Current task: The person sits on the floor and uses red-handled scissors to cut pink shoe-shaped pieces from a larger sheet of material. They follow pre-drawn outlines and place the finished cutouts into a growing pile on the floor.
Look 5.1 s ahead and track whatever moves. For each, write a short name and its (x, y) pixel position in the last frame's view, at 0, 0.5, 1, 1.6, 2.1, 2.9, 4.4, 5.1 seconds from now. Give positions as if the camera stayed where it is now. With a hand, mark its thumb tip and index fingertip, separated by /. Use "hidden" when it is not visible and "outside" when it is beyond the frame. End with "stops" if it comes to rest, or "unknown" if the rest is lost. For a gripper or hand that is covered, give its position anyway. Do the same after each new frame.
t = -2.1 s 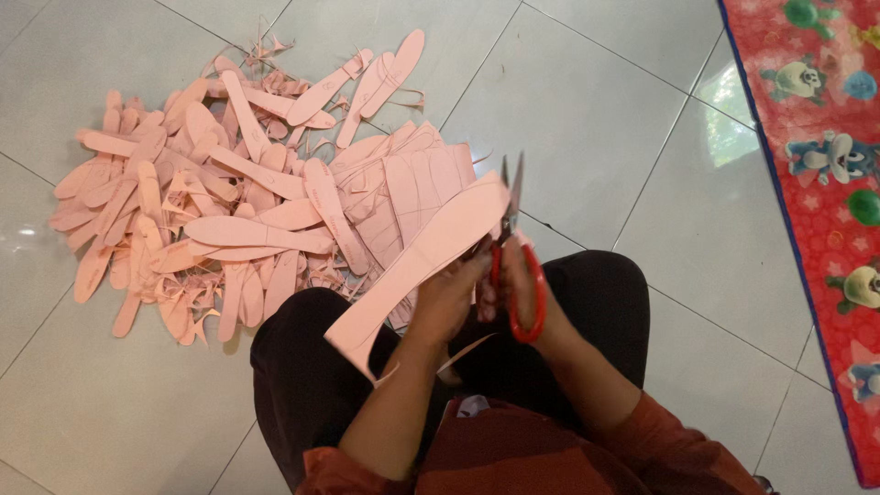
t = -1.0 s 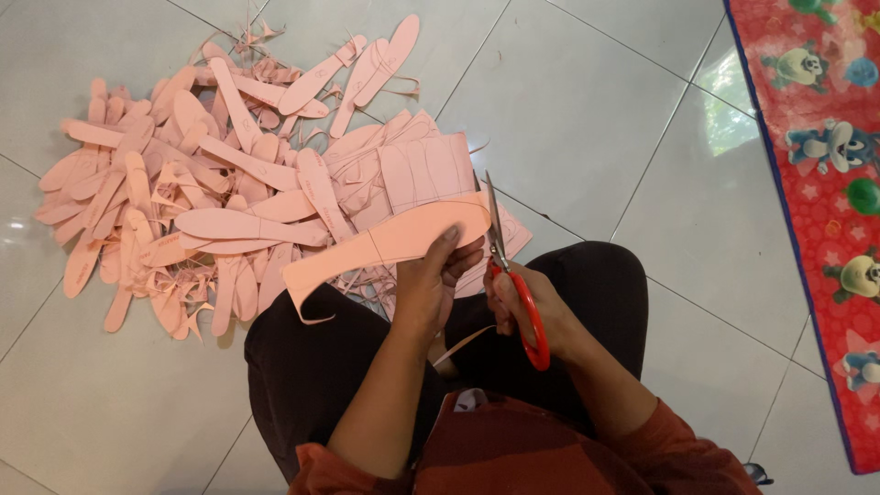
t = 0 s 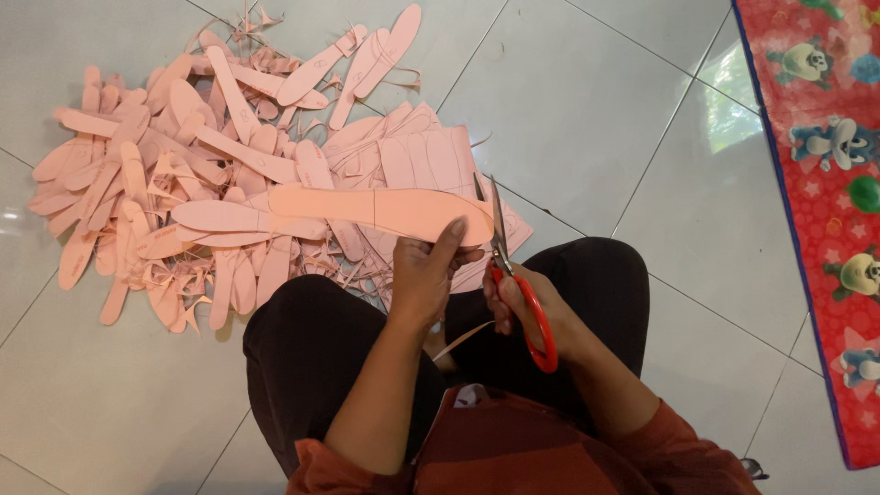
pink shoe-shaped piece: (382, 209) (375, 191) (383, 160) (393, 157) (395, 154) (406, 164) (434, 167) (443, 172)
left hand: (458, 220)/(469, 222) (449, 225)/(460, 230) (446, 211)/(432, 197) (455, 215)/(442, 198) (455, 215)/(444, 198) (447, 213)/(430, 184) (466, 227)/(450, 192) (469, 231)/(456, 195)
right hand: (503, 275)/(490, 297) (502, 291)/(510, 318) (488, 286)/(490, 304) (492, 273)/(495, 303) (491, 276)/(495, 301) (491, 286)/(506, 313) (496, 281)/(492, 299) (496, 283)/(482, 268)

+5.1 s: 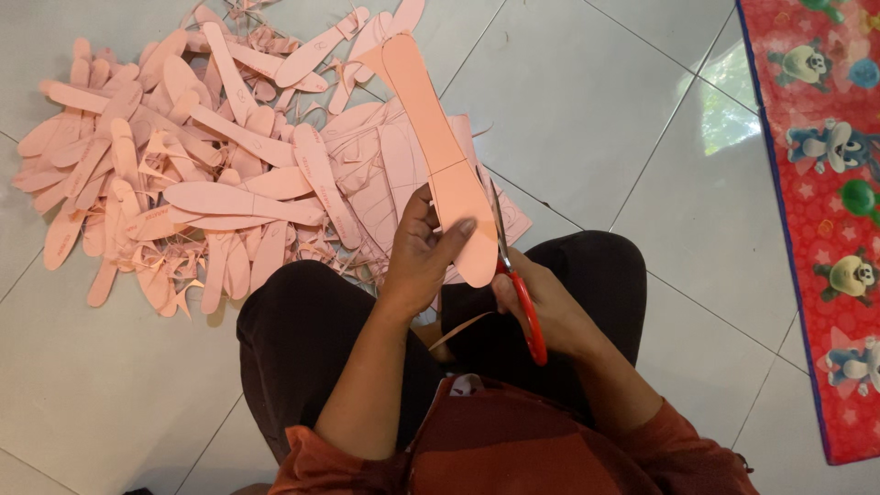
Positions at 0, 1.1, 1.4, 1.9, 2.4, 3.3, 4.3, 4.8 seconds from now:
pink shoe-shaped piece: (444, 161) (462, 165) (462, 166) (459, 162) (469, 170) (470, 196) (475, 209) (484, 218)
right hand: (494, 275)/(480, 259) (499, 270)/(481, 255) (500, 269)/(482, 269) (502, 270)/(499, 292) (501, 266)/(495, 286) (498, 280)/(488, 260) (499, 274)/(491, 254) (497, 277)/(490, 240)

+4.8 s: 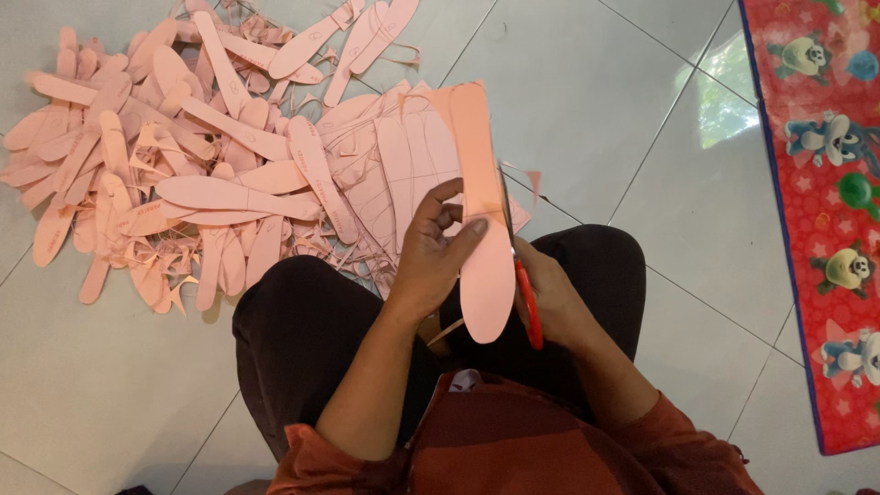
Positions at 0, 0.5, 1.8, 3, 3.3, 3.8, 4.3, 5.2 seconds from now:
red-handled scissors: (513, 250) (513, 247) (496, 255) (508, 242) (496, 243) (504, 250) (509, 249) (512, 251)
pink shoe-shaped piece: (483, 212) (484, 211) (469, 241) (493, 259) (489, 277) (490, 287) (473, 298) (472, 304)
left hand: (481, 222)/(469, 183) (483, 224)/(473, 185) (461, 207)/(448, 178) (482, 217)/(470, 192) (458, 201)/(446, 191) (470, 210)/(462, 196) (474, 222)/(473, 196) (477, 225)/(476, 199)
right hand: (496, 272)/(489, 234) (490, 277)/(485, 245) (478, 291)/(475, 256) (493, 260)/(486, 249) (476, 290)/(477, 256) (486, 276)/(485, 250) (490, 263)/(480, 249) (498, 261)/(496, 263)

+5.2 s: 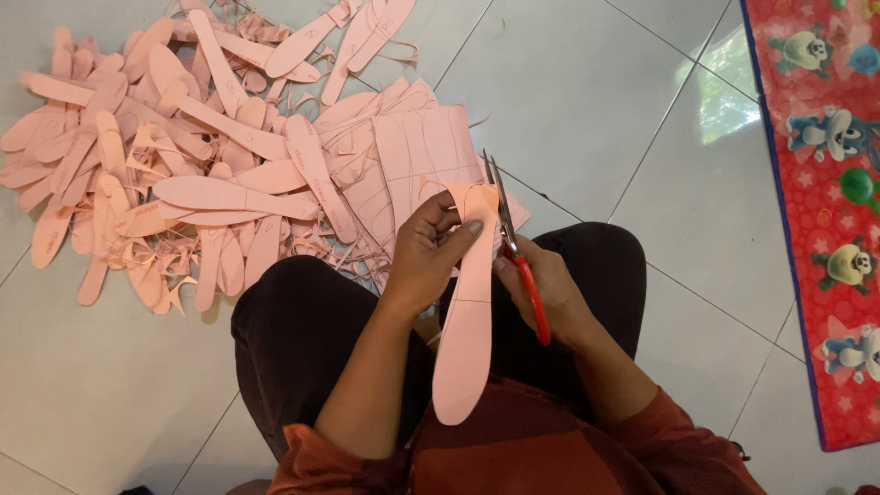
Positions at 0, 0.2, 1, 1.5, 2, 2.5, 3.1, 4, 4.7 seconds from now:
pink shoe-shaped piece: (472, 302) (453, 303) (395, 254) (405, 255) (385, 242) (365, 223) (377, 204) (372, 133) (395, 121)
left hand: (476, 224)/(475, 197) (469, 227)/(472, 199) (449, 204)/(446, 176) (465, 212)/(464, 186) (453, 206)/(456, 182) (436, 199)/(444, 176) (481, 212)/(485, 222) (453, 199)/(425, 176) (469, 206)/(444, 168)
right hand: (498, 260)/(496, 261) (501, 268)/(509, 272) (485, 254)/(476, 272) (510, 242)/(480, 243) (509, 248)/(489, 267) (505, 260)/(502, 292) (499, 255)/(476, 246) (493, 256)/(500, 291) (495, 257)/(485, 275)

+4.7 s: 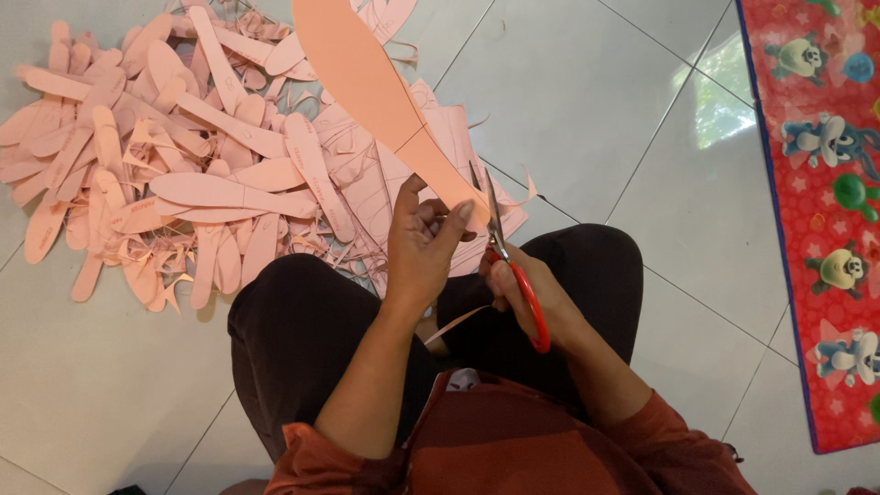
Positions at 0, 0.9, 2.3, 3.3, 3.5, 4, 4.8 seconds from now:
pink shoe-shaped piece: (395, 121) (408, 114) (445, 137) (461, 145) (474, 152) (454, 173) (471, 194)
left hand: (467, 207)/(443, 168) (459, 206)/(432, 158) (469, 209)/(450, 171) (482, 216)/(466, 180) (489, 223)/(475, 186) (462, 203)/(446, 172) (476, 212)/(461, 182)
right hand: (493, 258)/(482, 276) (490, 264)/(507, 292) (491, 271)/(483, 254) (492, 261)/(490, 253) (492, 256)/(486, 236) (496, 279)/(484, 264) (488, 272)/(480, 244)

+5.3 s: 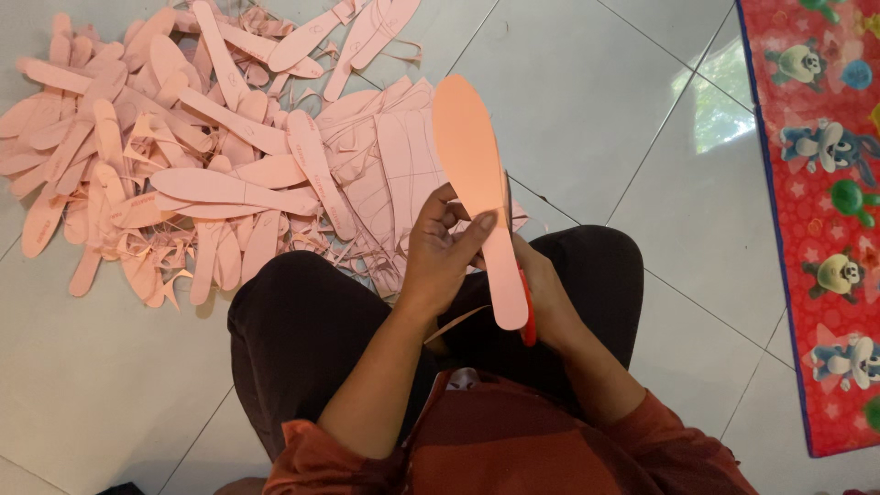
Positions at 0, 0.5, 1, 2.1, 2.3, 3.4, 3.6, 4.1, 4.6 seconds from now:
red-handled scissors: (513, 252) (506, 253) (509, 251) (518, 248) (516, 244) (515, 232) (510, 226) (478, 174) (464, 186)
pink shoe-shaped piece: (483, 201) (468, 206) (480, 225) (495, 241) (495, 244) (493, 247) (488, 243) (412, 213) (409, 218)
left hand: (489, 216)/(476, 185) (466, 197)/(454, 173) (472, 205)/(461, 183) (489, 218)/(478, 188) (491, 221)/(479, 189) (491, 221)/(486, 197) (484, 217)/(483, 199) (416, 182)/(397, 163) (420, 187)/(387, 162)
right hand: (492, 258)/(482, 230) (488, 276)/(483, 245) (486, 272)/(480, 240) (490, 258)/(480, 245) (507, 245)/(483, 229) (488, 242)/(482, 228) (492, 237)/(490, 243) (439, 178)/(483, 178) (439, 203)/(477, 171)

